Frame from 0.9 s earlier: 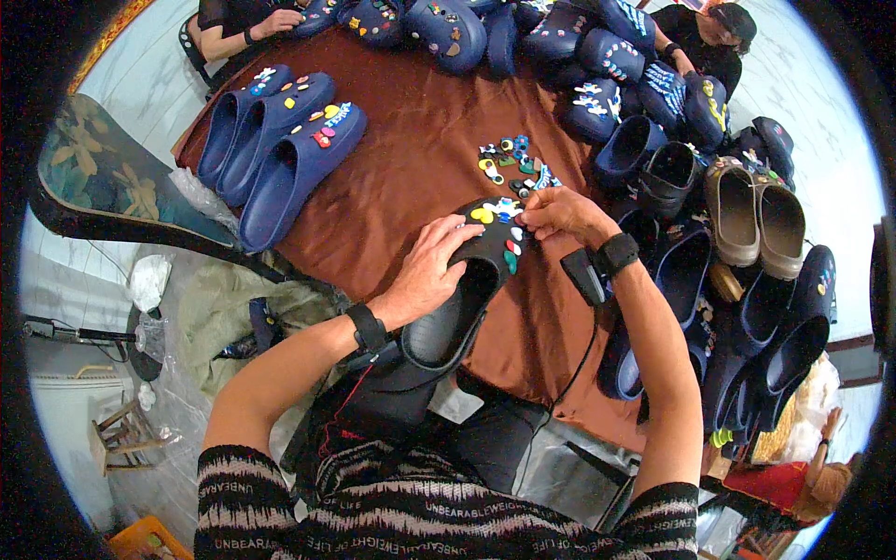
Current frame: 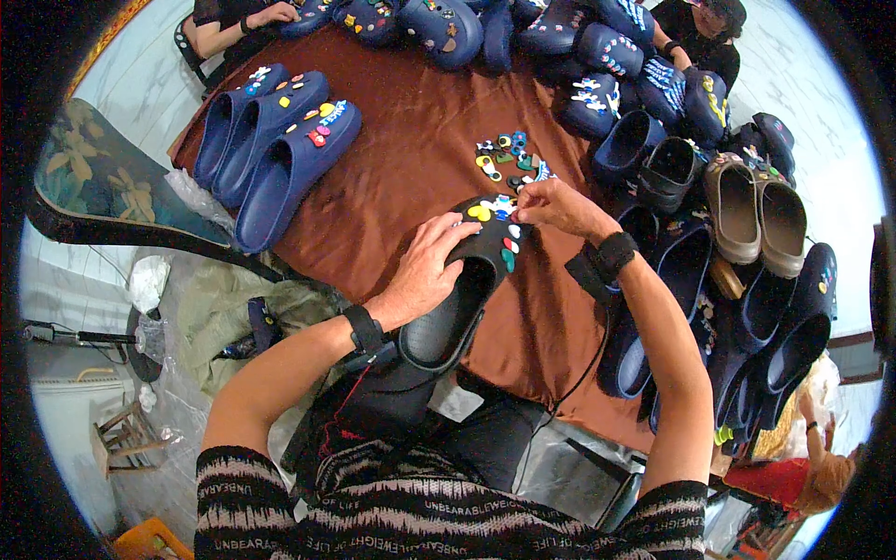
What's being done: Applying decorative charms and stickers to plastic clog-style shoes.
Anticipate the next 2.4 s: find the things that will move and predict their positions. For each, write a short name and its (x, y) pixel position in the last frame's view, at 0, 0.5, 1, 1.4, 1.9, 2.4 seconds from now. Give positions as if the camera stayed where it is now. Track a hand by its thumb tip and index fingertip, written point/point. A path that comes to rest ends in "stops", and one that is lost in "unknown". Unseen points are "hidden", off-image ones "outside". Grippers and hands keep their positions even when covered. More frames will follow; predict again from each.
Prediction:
right hand: (517, 220)/(520, 219) (519, 218)/(516, 212) (513, 219)/(523, 206) (510, 227)/(538, 222) (522, 218)/(536, 236) (530, 282)/(542, 306)

